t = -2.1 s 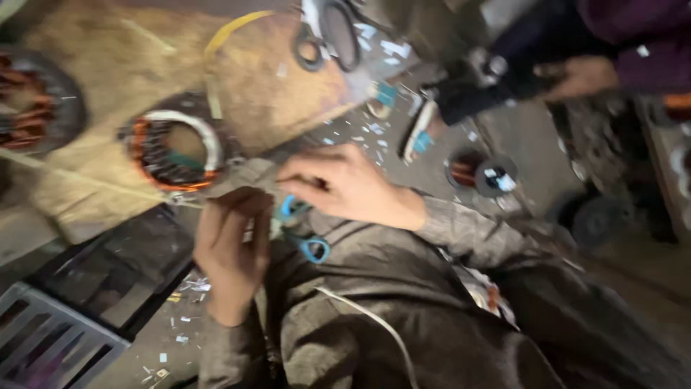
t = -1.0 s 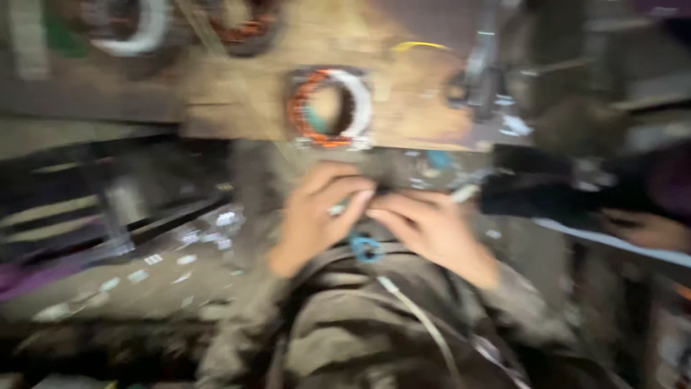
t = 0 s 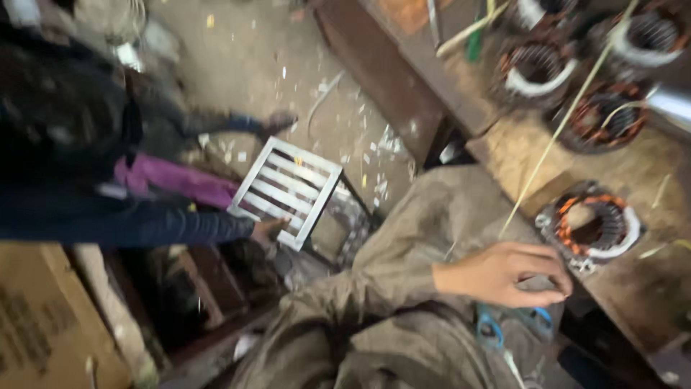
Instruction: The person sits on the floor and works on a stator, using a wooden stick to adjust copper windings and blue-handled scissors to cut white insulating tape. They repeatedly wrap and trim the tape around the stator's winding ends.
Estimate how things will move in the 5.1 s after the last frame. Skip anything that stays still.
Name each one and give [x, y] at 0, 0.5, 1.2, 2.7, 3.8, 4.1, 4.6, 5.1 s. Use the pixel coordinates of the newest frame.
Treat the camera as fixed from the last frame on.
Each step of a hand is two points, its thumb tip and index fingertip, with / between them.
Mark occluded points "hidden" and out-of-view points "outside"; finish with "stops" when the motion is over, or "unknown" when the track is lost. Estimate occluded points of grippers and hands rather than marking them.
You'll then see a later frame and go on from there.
white lead wire with cream sleeve: [453, 249] [465, 266] [515, 248] [509, 251] [488, 246] [472, 242] [528, 276] [436, 271]
left hand: [561, 308]/[564, 297] [564, 313]/[568, 303] [574, 311]/[576, 302] [576, 313]/[577, 303] [562, 298]/[565, 290] [554, 295]/[557, 287] [536, 290]/[535, 268] [543, 275]/[543, 267]
right hand: [593, 361]/[605, 367] outside outside outside outside outside outside outside

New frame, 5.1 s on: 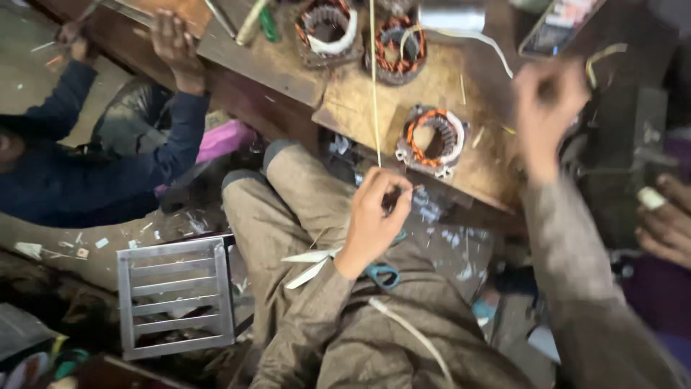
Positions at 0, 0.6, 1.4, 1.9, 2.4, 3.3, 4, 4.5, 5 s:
white lead wire with cream sleeve: [329, 231] [409, 185] [415, 190] [431, 208] [443, 192] hidden [469, 187] [458, 185] [451, 189]
left hand: [410, 188]/[407, 181] [411, 185]/[410, 176] [403, 212]/[390, 193] [428, 211]/[415, 195] [447, 173]/[450, 157] [443, 196]/[445, 174] [456, 188]/[454, 182] [433, 200]/[445, 186] [432, 196]/[442, 183]
right hand: [532, 66]/[536, 74] [430, 175]/[427, 180] [417, 194]/[416, 191] [459, 164]/[453, 172] [453, 172]/[459, 172] [479, 211]/[489, 205] [470, 189]/[478, 187] [470, 190]/[474, 195] [456, 192]/[464, 194]

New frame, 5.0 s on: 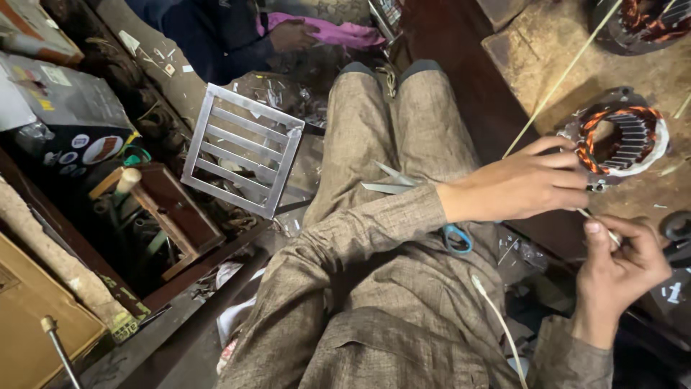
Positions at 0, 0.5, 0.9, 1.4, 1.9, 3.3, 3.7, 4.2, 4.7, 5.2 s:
white lead wire with cream sleeve: [586, 214] [585, 210] [588, 211] [610, 220] [602, 217] [465, 212] [443, 181] [424, 166] [434, 167] [472, 174]
left hand: [559, 210]/[582, 203] [568, 211]/[577, 198] [558, 206]/[579, 199] [601, 217]/[609, 211] [597, 219]/[598, 210] [482, 223]/[486, 211] [496, 255]/[509, 233] [416, 168]/[427, 173] [437, 171]/[447, 174] [457, 181]/[462, 187]
right hand: [591, 220]/[598, 227] [587, 212]/[602, 212] [585, 214]/[598, 214] [606, 227]/[625, 221] outside outside [619, 221]/[624, 211] outside [628, 134]/[640, 132] [504, 176]/[511, 164]

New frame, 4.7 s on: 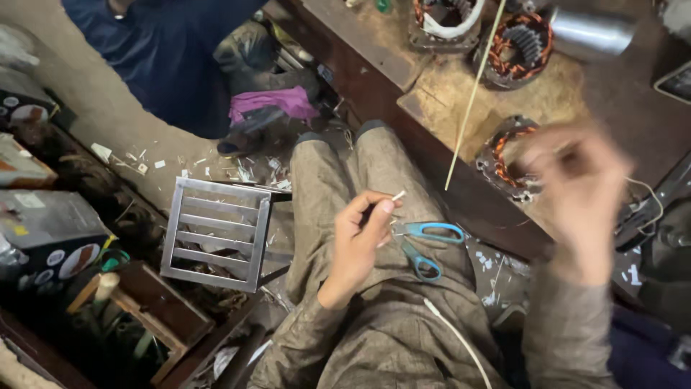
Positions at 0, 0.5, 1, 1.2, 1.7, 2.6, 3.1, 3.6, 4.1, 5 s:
white lead wire with cream sleeve: [387, 203] [418, 203] [423, 209] [416, 212] [432, 219] [332, 208] [336, 211] [378, 214] [399, 215] [455, 161]
left hand: [389, 205]/[399, 207] [408, 211]/[414, 216] [413, 214]/[416, 214] [422, 219]/[418, 203] [435, 220]/[430, 208] [245, 179]/[245, 177] [232, 179]/[235, 177] [363, 216]/[351, 190] [432, 241]/[432, 228] [471, 161]/[476, 167]
right hand: [523, 151]/[530, 148] [443, 199]/[445, 188] [441, 203]/[446, 196] [431, 211]/[439, 208] [423, 227]/[432, 219] [415, 246]/[415, 234] [422, 246]/[426, 234] [421, 247]/[425, 238] [442, 242]/[446, 233] [548, 220]/[564, 207]

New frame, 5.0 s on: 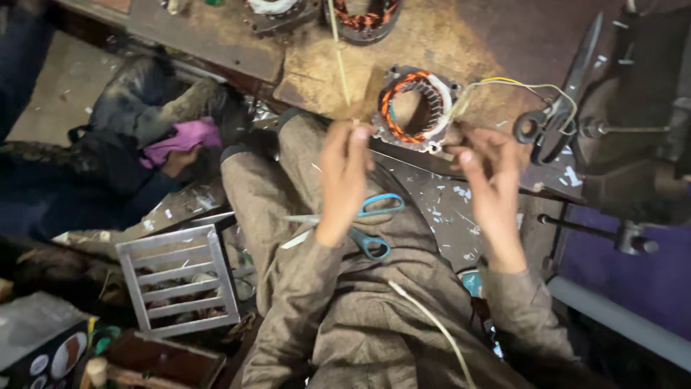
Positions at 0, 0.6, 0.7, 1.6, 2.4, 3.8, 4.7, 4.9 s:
white lead wire with cream sleeve: [348, 135] [351, 182] [351, 178] [347, 172] [366, 155] [383, 163] stops
long white lead wire with cream sleeve: [534, 86] [534, 86] [534, 86] [531, 112] [525, 120] [536, 122] stops
left hand: [361, 129]/[373, 132] [373, 172]/[386, 161] [385, 168]/[397, 156] [431, 180]/[441, 167] [430, 151]/[428, 137] [470, 157]/[474, 146] [465, 159]/[467, 147] [465, 154]/[465, 142]
right hand: [463, 154]/[475, 134] [457, 137]/[473, 132] [454, 144]/[467, 136] [471, 166]/[477, 154] [491, 139]/[492, 139] [498, 147]/[496, 140] [495, 146]/[495, 148] [508, 141]/[506, 143]

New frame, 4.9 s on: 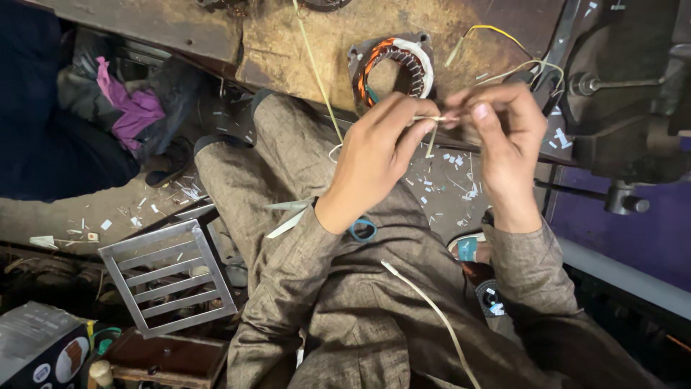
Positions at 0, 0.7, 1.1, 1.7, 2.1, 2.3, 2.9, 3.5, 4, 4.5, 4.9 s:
white lead wire with cream sleeve: [345, 143] [334, 86] [336, 91] [414, 80] [340, 107] [338, 115] [334, 128] [332, 126] [329, 123] [329, 128] [326, 122]
left hand: [432, 124]/[431, 111] [442, 69]/[438, 58] [436, 76]/[435, 65] [435, 81]/[432, 70] [435, 96]/[434, 81] [434, 96]/[432, 84] [427, 90]/[424, 78] [415, 99]/[426, 80] [423, 96]/[425, 87] [428, 91]/[428, 82] [429, 104]/[430, 95]
right hand: [480, 103]/[478, 105] [470, 26]/[466, 35] [478, 24]/[474, 29] [472, 29]/[470, 33] [458, 37]/[456, 43] [452, 48]/[453, 53] [429, 115]/[434, 112] [439, 108]/[442, 105] [450, 90]/[453, 95] [429, 109]/[436, 110] [443, 102]/[446, 108]

